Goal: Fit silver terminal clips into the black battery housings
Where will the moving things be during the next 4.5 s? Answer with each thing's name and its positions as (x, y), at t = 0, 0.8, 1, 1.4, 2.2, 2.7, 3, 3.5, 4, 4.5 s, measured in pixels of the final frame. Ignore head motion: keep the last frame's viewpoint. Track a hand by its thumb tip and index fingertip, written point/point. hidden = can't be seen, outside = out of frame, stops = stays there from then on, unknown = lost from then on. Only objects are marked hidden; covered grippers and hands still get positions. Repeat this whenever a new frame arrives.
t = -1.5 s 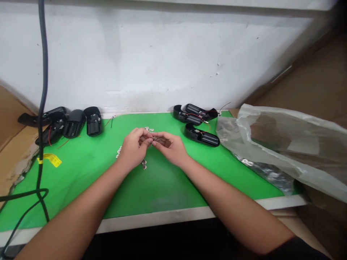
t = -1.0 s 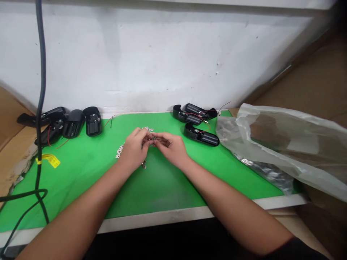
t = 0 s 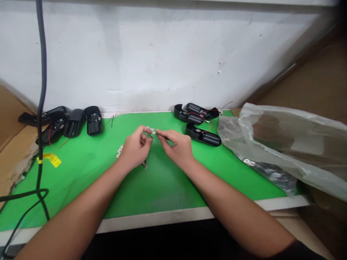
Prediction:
black battery housing: (204, 135) (204, 135) (204, 135) (198, 131) (184, 133) (189, 134) (190, 135) (192, 136) stops
silver terminal clip: (150, 136) (150, 133) (148, 133) (149, 134) (167, 148) (170, 151) (170, 152) (172, 151) hidden hidden
silver terminal clip: (157, 134) (155, 141) stops
left hand: (151, 139)/(151, 135) (150, 136)/(154, 132) (147, 136)/(152, 130) (149, 135)/(147, 135) (166, 146)/(164, 146) (171, 148)/(166, 144) (172, 146)/(165, 143) (173, 146)/(166, 141) (181, 153)/(173, 141) (179, 157)/(169, 143)
right hand: (160, 136)/(152, 134) (164, 135)/(155, 131) (177, 127)/(171, 123) (185, 138)/(186, 122) (204, 112)/(183, 111) (215, 123)/(194, 106) (217, 124)/(199, 109) (221, 124)/(202, 115) stops

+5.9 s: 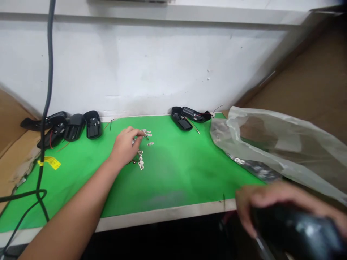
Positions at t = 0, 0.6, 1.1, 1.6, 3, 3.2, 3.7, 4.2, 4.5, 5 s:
black battery housing: (181, 120) (181, 120) (181, 120) (173, 120) (168, 132) (168, 133) (169, 133) (171, 129) (169, 134) (172, 129)
silver terminal clip: (150, 144) (150, 143) (149, 137) (147, 138) (146, 137) (147, 139) (149, 138) hidden hidden hidden
left hand: (142, 138)/(145, 138) (147, 144)/(148, 145) (149, 139)/(151, 135) (146, 142)/(150, 142) (149, 137)/(145, 137) (150, 138)/(146, 138) (153, 136)/(145, 137) (152, 137)/(148, 137) (151, 142)/(142, 142) (153, 142)/(149, 137)

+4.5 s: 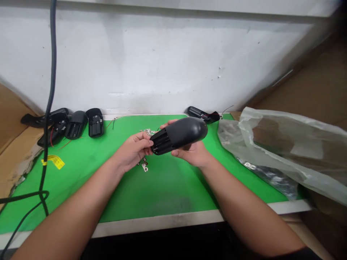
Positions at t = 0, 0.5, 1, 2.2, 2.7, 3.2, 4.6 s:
black battery housing: (203, 114) (203, 114) (203, 114) (203, 114) (203, 114) (203, 114) (172, 130)
silver terminal clip: hidden hidden hidden hidden hidden (153, 134) (155, 142)
left hand: (158, 143)/(146, 142) (160, 144)/(155, 137) (160, 147)/(151, 139) (146, 140)/(152, 139) (145, 138)/(149, 139) (149, 133)/(153, 135) (160, 137)/(151, 137)
right hand: (171, 152)/(169, 123) (176, 144)/(174, 119) (171, 150)/(171, 121) unknown

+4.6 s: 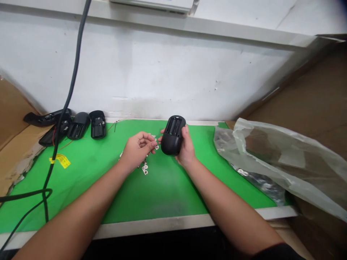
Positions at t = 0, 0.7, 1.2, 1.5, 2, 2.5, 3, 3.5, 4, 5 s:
black battery housing: (173, 135) (171, 150) (173, 139) (173, 134) (179, 128) (181, 131) (181, 133) (182, 134) (181, 135) (188, 134)
silver terminal clip: (157, 146) (151, 141) (151, 140) (153, 140) (154, 138) (160, 148) (160, 152) (160, 152) (161, 151) (163, 148)
left hand: (162, 142)/(153, 141) (153, 140)/(151, 138) (158, 136)/(149, 139) (158, 135)/(150, 139) (157, 135)/(149, 139) (165, 142)/(155, 143) (164, 147)/(155, 141) (165, 148)/(155, 142) (166, 147)/(154, 142) (165, 145)/(158, 135)
right hand: (183, 126)/(173, 127) (172, 143)/(163, 139) (211, 139)/(166, 130) (168, 163)/(157, 127) (171, 141)/(162, 124) (173, 147)/(162, 124) (171, 151)/(161, 125) (171, 154)/(160, 129) (169, 155)/(161, 131) (178, 151)/(168, 124)

